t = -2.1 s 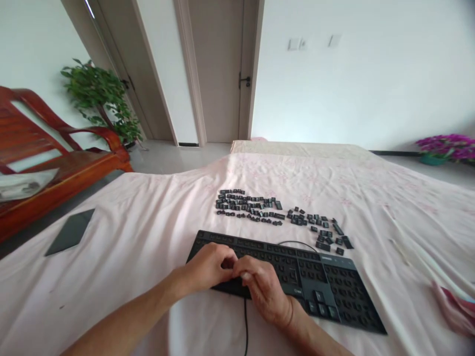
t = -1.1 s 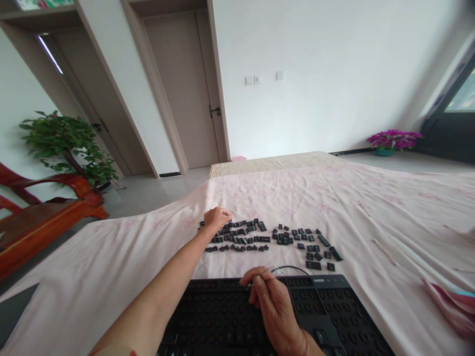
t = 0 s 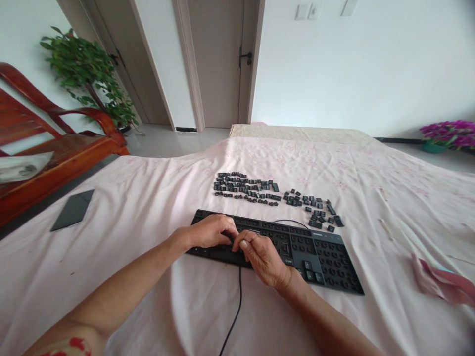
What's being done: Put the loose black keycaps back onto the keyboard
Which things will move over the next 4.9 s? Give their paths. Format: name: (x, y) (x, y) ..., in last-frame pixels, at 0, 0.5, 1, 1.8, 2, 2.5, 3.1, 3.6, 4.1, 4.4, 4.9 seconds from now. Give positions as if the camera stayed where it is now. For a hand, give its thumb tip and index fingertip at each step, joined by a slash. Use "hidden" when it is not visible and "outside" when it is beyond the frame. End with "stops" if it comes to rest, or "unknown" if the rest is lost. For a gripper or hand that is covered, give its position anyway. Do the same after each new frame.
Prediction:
wire keycap puller: (252, 243) (252, 245) (269, 237) (284, 218) (282, 218) (274, 233) (259, 241) (267, 239) (294, 221) (290, 221) (286, 224)
small black keycap: hidden (235, 243) (244, 233) (251, 175) (249, 176) hidden hidden hidden hidden hidden hidden
small black keycap: hidden hidden hidden hidden hidden hidden hidden (246, 245) (253, 193) (256, 172) (253, 177)
left hand: (235, 243)/(239, 249) (238, 252)/(238, 250) (241, 237)/(243, 236) (250, 175)/(251, 174) (250, 175)/(250, 175) (253, 209)/(257, 210) (239, 254)/(240, 251) (249, 253)/(246, 250) (252, 197)/(254, 195) (257, 172)/(256, 172) (257, 175)/(256, 175)
right hand: (242, 242)/(234, 252) (243, 244)/(236, 254) (264, 233)/(251, 235) (280, 215)/(266, 220) (280, 216)/(266, 221) (269, 228)/(257, 237) (248, 241)/(242, 252) (258, 242)/(251, 255) (295, 219)/(281, 219) (290, 219)/(275, 221) (288, 219)/(273, 223)

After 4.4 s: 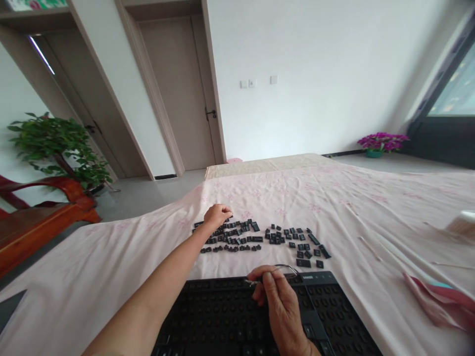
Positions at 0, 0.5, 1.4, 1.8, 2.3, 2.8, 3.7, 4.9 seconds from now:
wire keycap puller: (267, 275) (264, 280) (243, 328) (255, 314) (277, 272) (274, 275) (259, 321) (284, 280)
small black keycap: hidden hidden hidden (238, 324) (234, 231) (235, 219) hidden hidden
left hand: (231, 215)/(231, 214) (233, 217)/(232, 217) (235, 350)/(231, 337) (242, 337)/(238, 335) (231, 235)/(233, 231) (237, 217)/(235, 217) (249, 336)/(250, 326) (247, 259)/(250, 252)
right hand: (266, 273)/(254, 278) (264, 273)/(251, 282) (230, 330)/(231, 352) (246, 323)/(244, 350) (278, 269)/(266, 273) (274, 272)/(261, 276) (251, 323)/(240, 341) (290, 281)/(276, 279)

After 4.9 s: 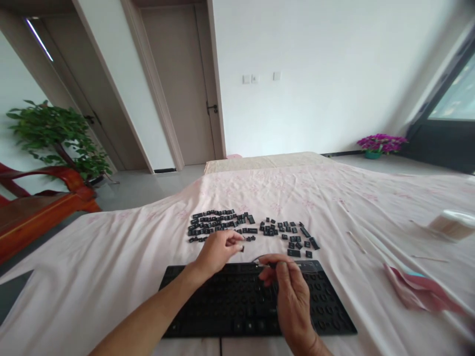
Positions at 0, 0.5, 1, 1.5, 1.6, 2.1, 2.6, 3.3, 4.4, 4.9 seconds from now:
wire keycap puller: (274, 264) (278, 265) (271, 276) (256, 299) (257, 301) (272, 299) (283, 265) (283, 271) (267, 303) (280, 315)
small black keycap: (242, 249) (237, 208) (236, 210) stops
small black keycap: hidden hidden hidden hidden hidden (247, 289) (246, 211) (242, 210) stops
left hand: (241, 246)/(245, 241) (237, 208)/(238, 208) (236, 210)/(237, 209) (247, 316)/(249, 309) (246, 321)/(244, 314) (248, 296)/(249, 295) (246, 211)/(247, 210) (244, 208)/(243, 206) (262, 319)/(256, 308) (273, 320)/(266, 307)
right hand: (279, 264)/(267, 263) (278, 264)/(264, 266) (263, 276)/(252, 287) (248, 301)/(245, 322) (248, 304)/(246, 324) (263, 294)/(250, 298) (288, 261)/(275, 264) (283, 263)/(273, 268) (259, 299)/(262, 313) (272, 306)/(271, 321)

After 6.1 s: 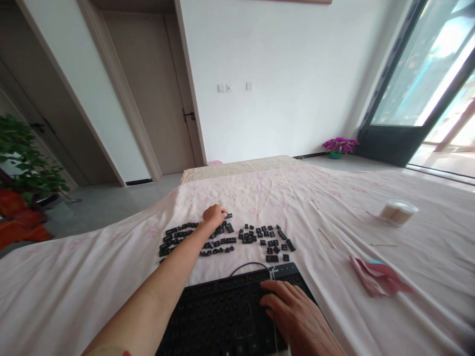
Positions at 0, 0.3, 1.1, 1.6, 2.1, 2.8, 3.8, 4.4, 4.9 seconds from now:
wire keycap puller: (276, 302) (276, 302) (276, 302) (276, 302) (276, 302) (276, 302) (276, 302) (312, 342) (270, 334)
pink cleaning cloth: (378, 278) (378, 278) (232, 294) (222, 292) (250, 282) (166, 338) (292, 286) (305, 322) (267, 300)
left hand: (225, 215)/(227, 214) (227, 213)/(224, 211) (126, 306)/(131, 290) (124, 314)/(134, 294) (111, 316)/(126, 303) (109, 321)/(123, 305) (124, 320)/(133, 309) (262, 352)/(263, 310) (267, 316)/(274, 303)
right hand: (273, 307)/(261, 306) (302, 325)/(276, 313) (234, 289)/(230, 288) (221, 287)/(220, 299) (252, 280)/(252, 272) (184, 338)/(171, 354) (300, 278)/(295, 276) (317, 348)/(300, 322) (280, 329)/(267, 321)

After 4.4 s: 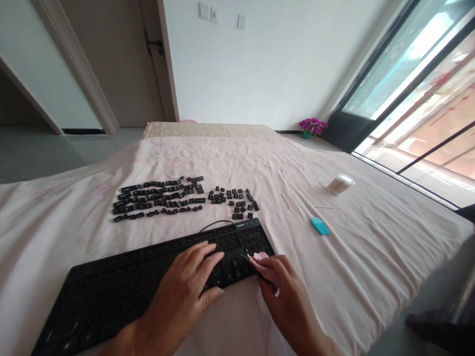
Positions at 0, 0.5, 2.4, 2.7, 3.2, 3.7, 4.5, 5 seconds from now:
wire keycap puller: (263, 274) (228, 279) hidden (143, 246) (254, 194) hidden hidden hidden
pink cleaning cloth: (260, 261) (233, 240) (287, 261) (287, 261) hidden hidden hidden hidden
small black keycap: hidden hidden hidden hidden hidden (99, 219) (96, 219) (74, 233)
left hand: (220, 284)/(225, 255) (228, 259)/(235, 249) (175, 223)/(185, 225) (118, 215)/(165, 203) (145, 239)/(157, 234) (80, 245)/(101, 240) (62, 267)/(89, 254) (55, 269)/(80, 254)
right hand: (264, 276)/(255, 261) (238, 268)/(228, 263) (256, 234)/(251, 227) (140, 286)/(143, 237) unknown

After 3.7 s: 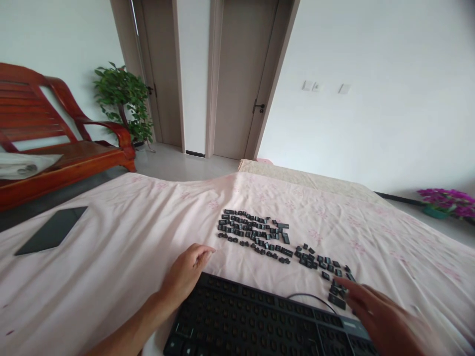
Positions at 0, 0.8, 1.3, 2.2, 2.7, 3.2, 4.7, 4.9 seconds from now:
small black keycap: (221, 235) (218, 235) (209, 240) (188, 273) (186, 275) (188, 274) hidden (206, 272)
left hand: (210, 252)/(216, 253) (196, 263)/(207, 261) (193, 262)/(204, 258) (186, 271)/(194, 269) stops

